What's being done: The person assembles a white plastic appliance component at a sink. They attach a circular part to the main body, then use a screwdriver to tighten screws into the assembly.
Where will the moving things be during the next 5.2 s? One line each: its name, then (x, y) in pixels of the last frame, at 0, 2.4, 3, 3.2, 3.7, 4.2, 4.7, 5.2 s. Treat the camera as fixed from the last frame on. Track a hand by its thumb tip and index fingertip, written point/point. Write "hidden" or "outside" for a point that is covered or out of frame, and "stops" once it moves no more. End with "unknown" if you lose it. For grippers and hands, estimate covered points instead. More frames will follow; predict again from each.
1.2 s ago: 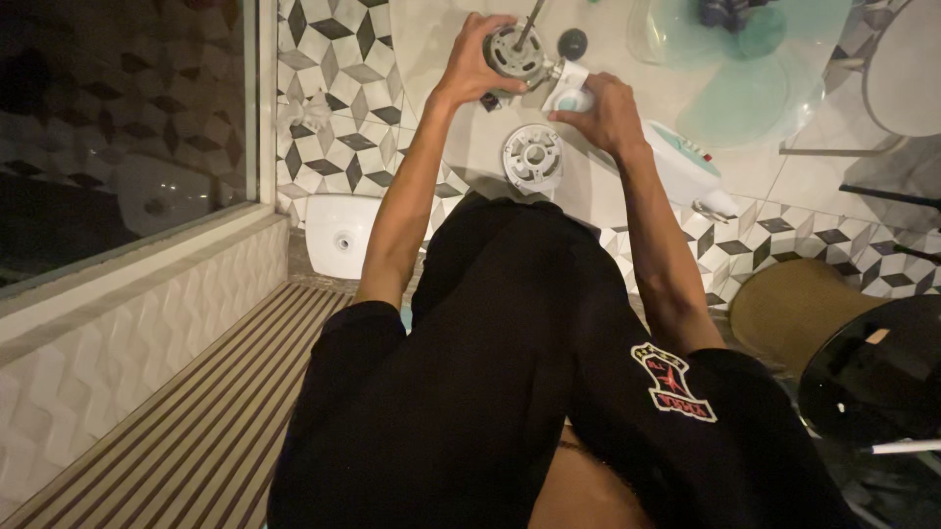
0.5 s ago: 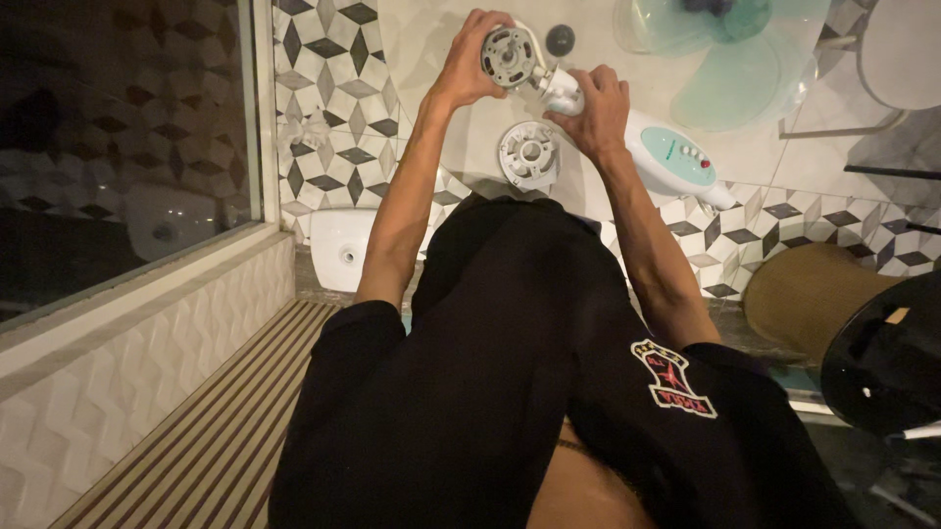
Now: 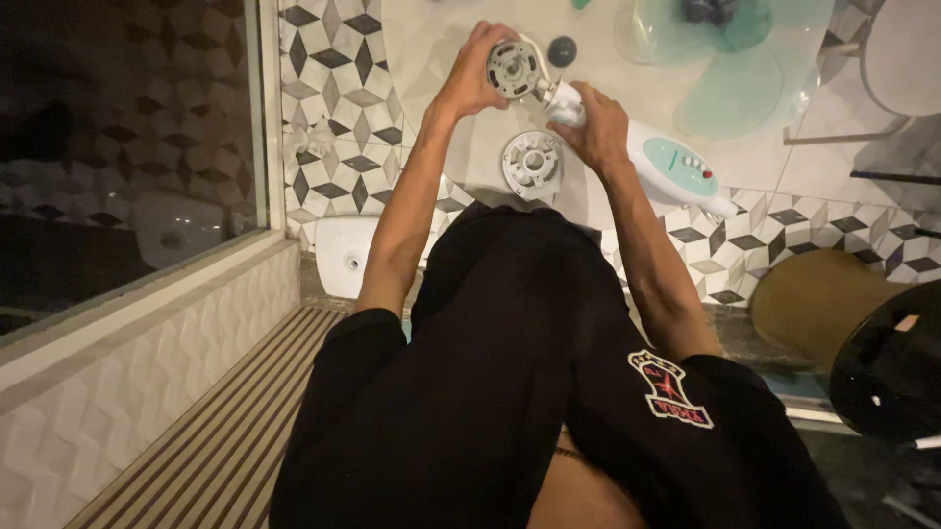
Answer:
white and teal fan body with motor: (647, 150) (672, 144) (659, 148) (660, 155) (660, 155) (664, 159) (662, 167) (683, 178)
white cup-shaped motor housing: hidden hidden (457, 46) (454, 52) (470, 60) (472, 61) (468, 61) (488, 50)
right hand: (550, 129)/(570, 84) (563, 104)/(578, 70) (545, 107)/(577, 76) (546, 105)/(580, 78) (546, 109)/(577, 78) (541, 111)/(578, 77) (547, 108)/(584, 80) (583, 94)/(621, 69)

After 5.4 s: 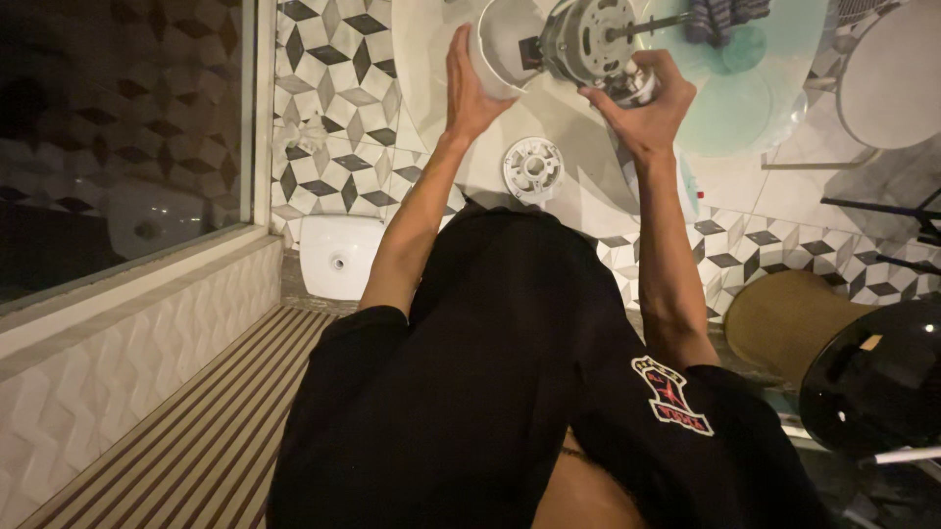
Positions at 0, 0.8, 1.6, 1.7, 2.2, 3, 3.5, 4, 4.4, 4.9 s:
white and teal fan body with motor: (684, 184) (660, 172) (652, 172) (650, 172) (661, 182) (672, 166) stops
white cup-shaped motor housing: (509, 47) (542, 60) (554, 58) (555, 62) (556, 65) (561, 49) (565, 47) stops
left hand: (518, 97)/(463, 26) (556, 103)/(510, 27) (561, 109)/(508, 38) (566, 109)/(509, 42) (570, 107)/(510, 42) (554, 92)/(532, 2) (557, 94)/outside (536, 47)/outside (525, 54)/(537, 9) (555, 105)/outside
right hand: (584, 88)/(630, 65) (557, 94)/(611, 56) (577, 82)/(610, 67) (587, 79)/(612, 68) (580, 110)/(613, 71) (587, 129)/(602, 89) (587, 122)/(607, 81) (589, 122)/(607, 84) (590, 123)/(606, 85) (579, 133)/(608, 77)

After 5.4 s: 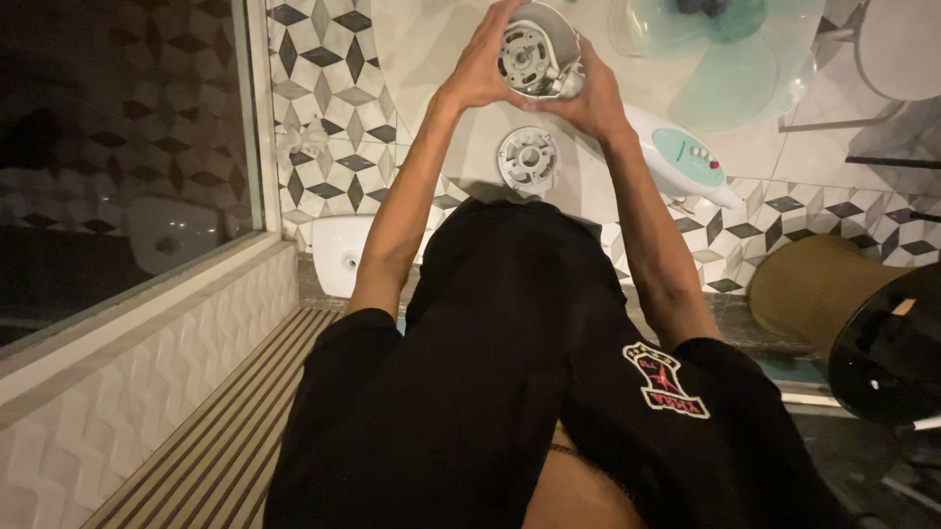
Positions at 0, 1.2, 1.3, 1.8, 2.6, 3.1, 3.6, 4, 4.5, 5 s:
white and teal fan body with motor: (653, 141) (654, 155) (646, 146) (639, 141) (678, 155) (660, 143) (661, 146) (666, 145) (672, 149) (622, 142)
white cup-shaped motor housing: (540, 50) (543, 59) (544, 60) (548, 60) (512, 58) hidden hidden hidden hidden hidden
round white slotted motor cover: (528, 159) (528, 159) (528, 159) (529, 159) (559, 69) (538, 50) stops
left hand: (528, 105)/outside (522, 108)/(523, 16) (522, 107)/(523, 31) (525, 104)/(521, 38) (528, 96)/(513, 13) (532, 95)/(514, 6) (527, 107)/outside (531, 101)/(508, 3) (522, 65)/(510, 1) (531, 61)/(512, 1)
right hand: (527, 113)/(570, 26) (570, 124)/(603, 84) (567, 143)/(577, 123) (530, 173)/(526, 144) (558, 92)/(576, 48) (539, 67)/(553, 18) (544, 66)/(542, 20) (548, 58)/(544, 21) (554, 56)/(555, 14) (568, 57)/(550, 23)

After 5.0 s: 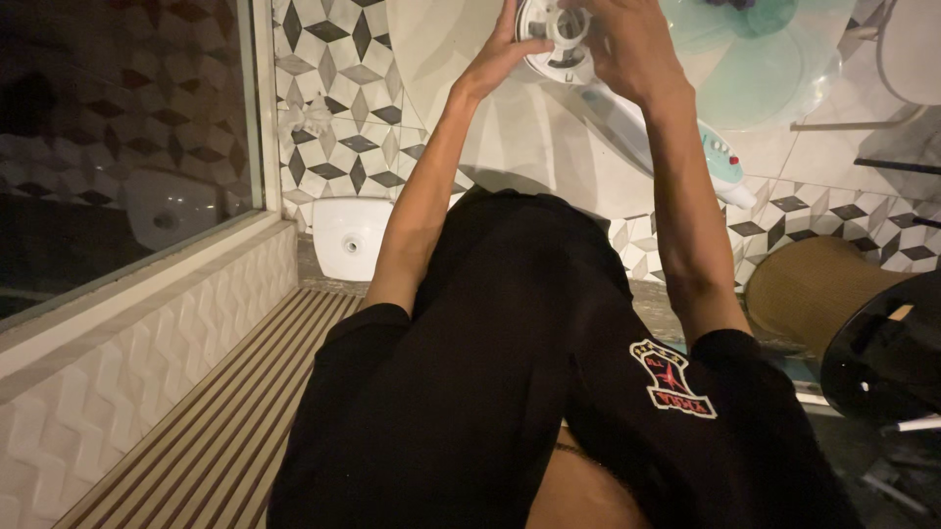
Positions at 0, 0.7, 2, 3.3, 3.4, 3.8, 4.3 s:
white and teal fan body with motor: (635, 132) (627, 127) (627, 125) (634, 102) stops
round white slotted motor cover: (562, 35) (557, 28) (544, 1) outside outside outside outside
left hand: (547, 44)/outside (547, 50)/outside (516, 11)/outside outside outside outside outside
right hand: (589, 41)/(573, 4) (563, 52)/outside (559, 23)/outside outside outside outside outside

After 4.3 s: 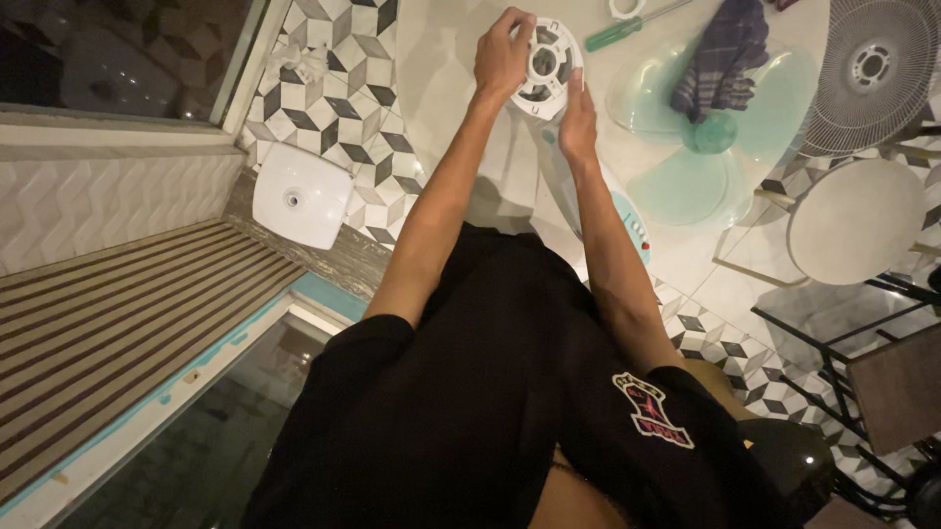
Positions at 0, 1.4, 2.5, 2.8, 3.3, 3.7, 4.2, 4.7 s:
white and teal fan body with motor: (566, 184) (600, 191) (606, 207) (608, 204) (608, 210) (617, 219) (582, 196) (614, 209)
round white slotted motor cover: (544, 66) (532, 72) (540, 74) (541, 73) (531, 79) (535, 81) (542, 87) (541, 88)
left hand: (531, 15)/(531, 21) (544, 23)/(538, 28) (528, 61)/(518, 38) (535, 124)/(522, 43) (549, 127)/(518, 37) (551, 128)/(522, 29) (545, 127)/(528, 35) (571, 60)/(550, 51)
right hand: (579, 73)/(569, 72) (563, 39)/(559, 43) (538, 115)/(562, 103) (543, 113)/(569, 95) (570, 107)/(573, 85) (582, 95)/(581, 89) (585, 99)/(579, 93) (585, 103)/(559, 98)

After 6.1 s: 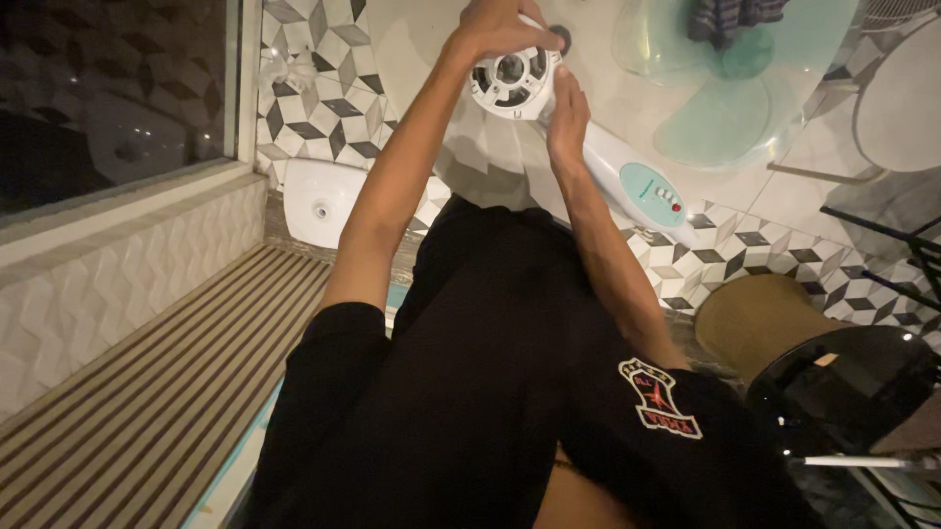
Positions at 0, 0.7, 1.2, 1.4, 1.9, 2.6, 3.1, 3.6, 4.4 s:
white and teal fan body with motor: (615, 165) (605, 175) (618, 164) (630, 170) (639, 158) (634, 138) (603, 132) (624, 122) (644, 119)
round white slotted motor cover: (513, 72) (517, 84) (530, 58) (526, 57) (531, 51) (538, 46) (553, 37) (553, 15) outside
left hand: (554, 50)/(539, 36) (558, 52)/(539, 42) (515, 3)/outside (516, 0)/outside outside/(520, 1) outside (512, 32)/outside (533, 42)/(497, 7) (540, 21)/outside
right hand: (564, 74)/(552, 68) (560, 83)/(546, 90) (573, 51)/(564, 44) (556, 3)/(547, 11) (549, 0)/(535, 5) outside outside (515, 6)/outside outside

